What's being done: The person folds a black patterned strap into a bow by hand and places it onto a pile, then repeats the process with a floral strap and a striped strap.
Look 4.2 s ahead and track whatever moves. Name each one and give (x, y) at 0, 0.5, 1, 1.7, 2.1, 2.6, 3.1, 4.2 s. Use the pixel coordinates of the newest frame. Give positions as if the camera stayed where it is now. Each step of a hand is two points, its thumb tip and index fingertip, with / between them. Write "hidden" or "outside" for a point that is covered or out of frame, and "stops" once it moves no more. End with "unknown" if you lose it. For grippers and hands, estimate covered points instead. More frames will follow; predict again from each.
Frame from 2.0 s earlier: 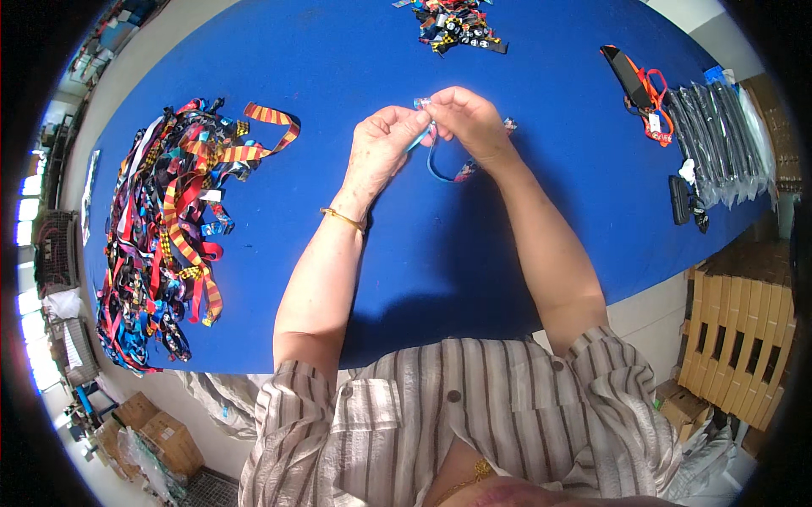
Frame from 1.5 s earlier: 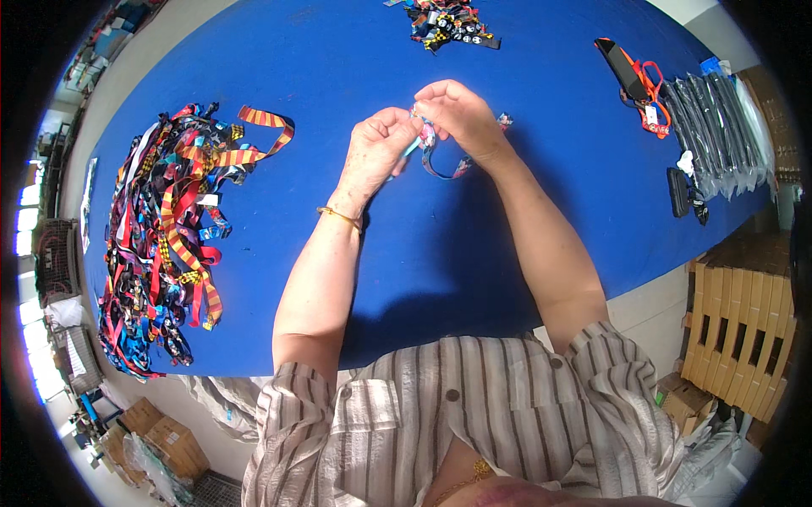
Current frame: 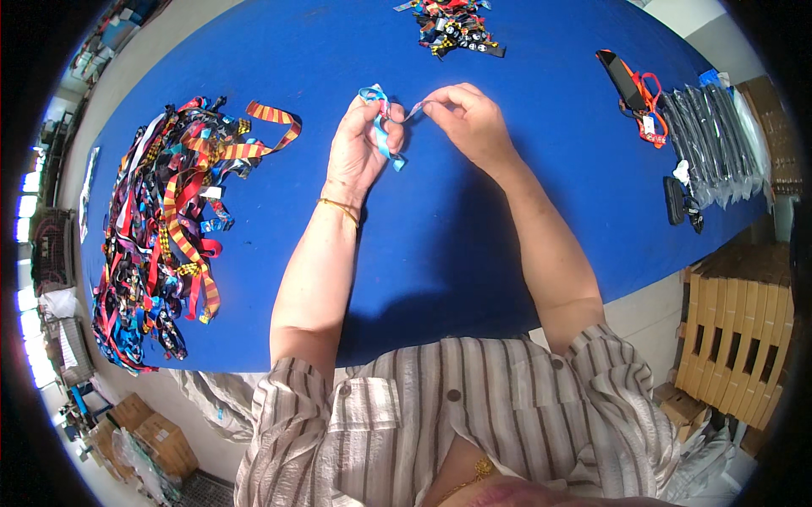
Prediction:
blue floral strap: (391, 114) (414, 120) (410, 122) (416, 122) (413, 122) (410, 118) (410, 111) (400, 119)
left hand: (373, 100)/(382, 98) (392, 108)/(403, 101) (407, 115)/(414, 113) (403, 114)/(409, 113) (403, 114)/(410, 111) (392, 106)/(401, 102) (384, 103)/(395, 99) (373, 98)/(388, 97)
right hand: (428, 106)/(432, 102) (428, 106)/(417, 103) (420, 104)/(411, 105) (429, 102)/(418, 100) (424, 105)/(414, 102) (426, 105)/(420, 99) (447, 86)/(445, 81) (430, 101)/(428, 97)

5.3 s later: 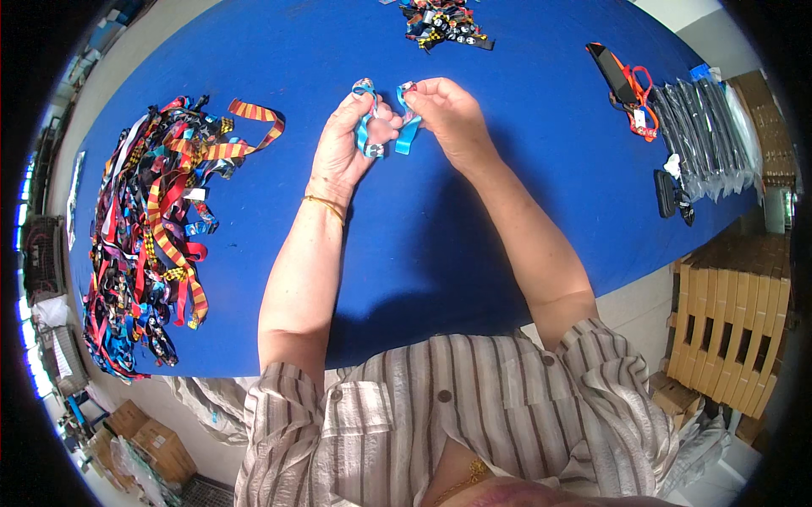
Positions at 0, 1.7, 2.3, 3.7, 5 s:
blue floral strap: (391, 122) (409, 125) (403, 126) (397, 115) (411, 121)
left hand: (362, 93)/(373, 92) (406, 120)/(405, 116) (398, 111)/(397, 110) (401, 121)/(386, 120) (402, 123)/(396, 125)
right hand: (409, 95)/(409, 93) (417, 99)/(422, 102) (414, 106)/(413, 102) (413, 122)/(409, 102) (414, 101)/(419, 128)

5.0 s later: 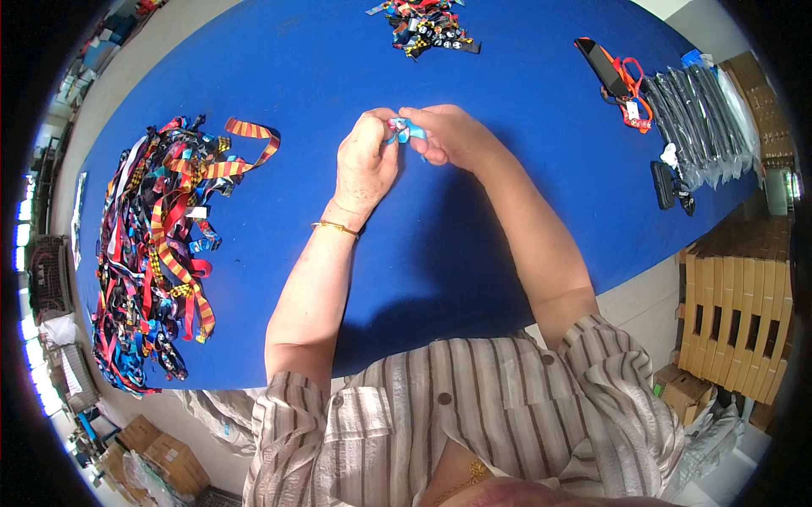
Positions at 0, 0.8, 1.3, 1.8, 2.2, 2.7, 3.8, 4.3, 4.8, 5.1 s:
blue floral strap: (403, 129) (403, 112) (396, 108) (396, 110) (399, 123) (407, 128) (410, 139) (397, 130) stops
left hand: (394, 132)/(388, 135) (399, 128)/(388, 128) (384, 120)/(387, 99) (390, 124)/(394, 104) (386, 119)/(389, 102) (399, 126)/(401, 120) (401, 125)/(402, 133) (389, 120)/(388, 124) (400, 127)/(394, 123) (388, 116)/(389, 119)
right hand: (405, 110)/(411, 136) (420, 91)/(423, 95) (415, 100)/(417, 99) (409, 108)/(410, 106) (409, 109)/(410, 104) (410, 106)/(412, 105) (416, 103)/(417, 99) (415, 127)/(421, 118) (417, 124)/(408, 111) (408, 117)/(406, 115)

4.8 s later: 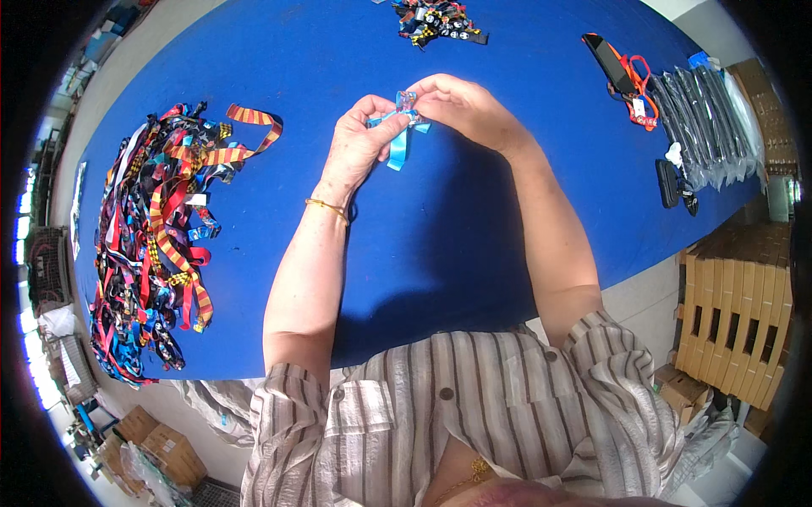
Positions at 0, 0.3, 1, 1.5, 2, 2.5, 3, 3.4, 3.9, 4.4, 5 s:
blue floral strap: (403, 118) (403, 116) (397, 110) (399, 108) (401, 109) (404, 106) (402, 101) (397, 108) (395, 105) (401, 111) (405, 120)
left hand: (404, 115)/(397, 111) (392, 104)/(392, 107) (394, 106)/(384, 100) (397, 110)/(385, 108) (389, 105)/(387, 105) (390, 102)/(384, 109) (389, 99)/(383, 102) (391, 105)/(385, 99) (387, 101)/(391, 96) (400, 109)/(400, 106) (419, 123)/(417, 123)
right hand: (421, 112)/(413, 99) (412, 105)/(410, 103) (410, 97)/(406, 102) (411, 87)/(411, 98) (408, 91)/(408, 99) (420, 83)/(418, 88) (422, 80)/(417, 86) (409, 88)/(407, 97) (410, 90)/(403, 95) (415, 96)/(410, 100) (405, 108)/(403, 106)

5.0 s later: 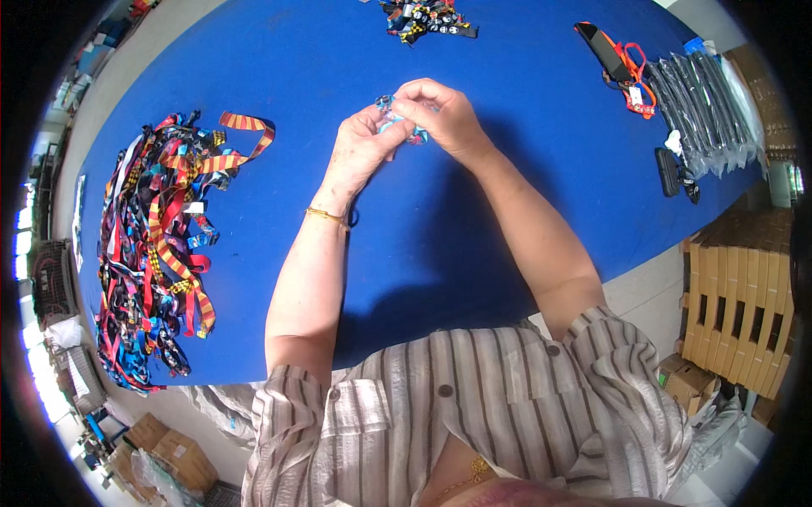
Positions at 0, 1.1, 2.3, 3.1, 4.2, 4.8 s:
blue floral strap: (396, 119) (393, 116) (385, 99) (408, 121) (392, 107) (400, 104)
left hand: (410, 121)/(408, 122) (391, 110)/(392, 107) (394, 106)/(396, 103) (400, 117)/(406, 120) (373, 103)/(383, 105) (370, 100)/(384, 102)
right hand: (395, 107)/(393, 104) (402, 100)/(399, 103) (411, 86)/(399, 92) (402, 101)/(400, 104) (419, 97)/(405, 82) (423, 87)/(412, 77)

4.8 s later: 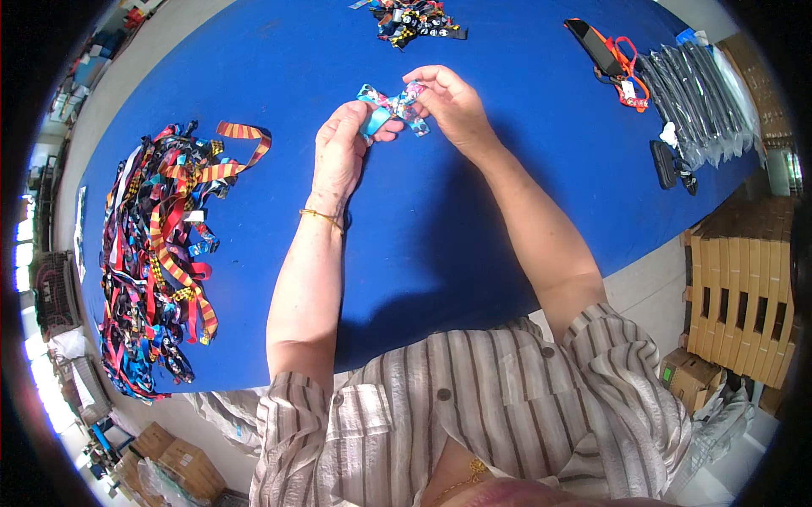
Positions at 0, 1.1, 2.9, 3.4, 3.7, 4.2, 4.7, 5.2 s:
blue floral strap: (393, 108) (380, 119) (382, 115) (394, 117) (419, 99) (431, 61) (427, 37) (423, 34)
left hand: (364, 105)/(378, 106) (361, 109)/(368, 112) (381, 115)/(381, 115) (394, 125)/(392, 122) (396, 127)/(393, 112) (394, 128)/(393, 118) (396, 132)/(395, 127) (394, 134)/(395, 131)
right hand: (416, 90)/(404, 80) (401, 101)/(391, 100) (398, 103)/(392, 111) (404, 112)/(405, 110) (433, 95)/(434, 90) (448, 57)/(447, 55) (439, 32)/(440, 28) (434, 35)/(437, 21)

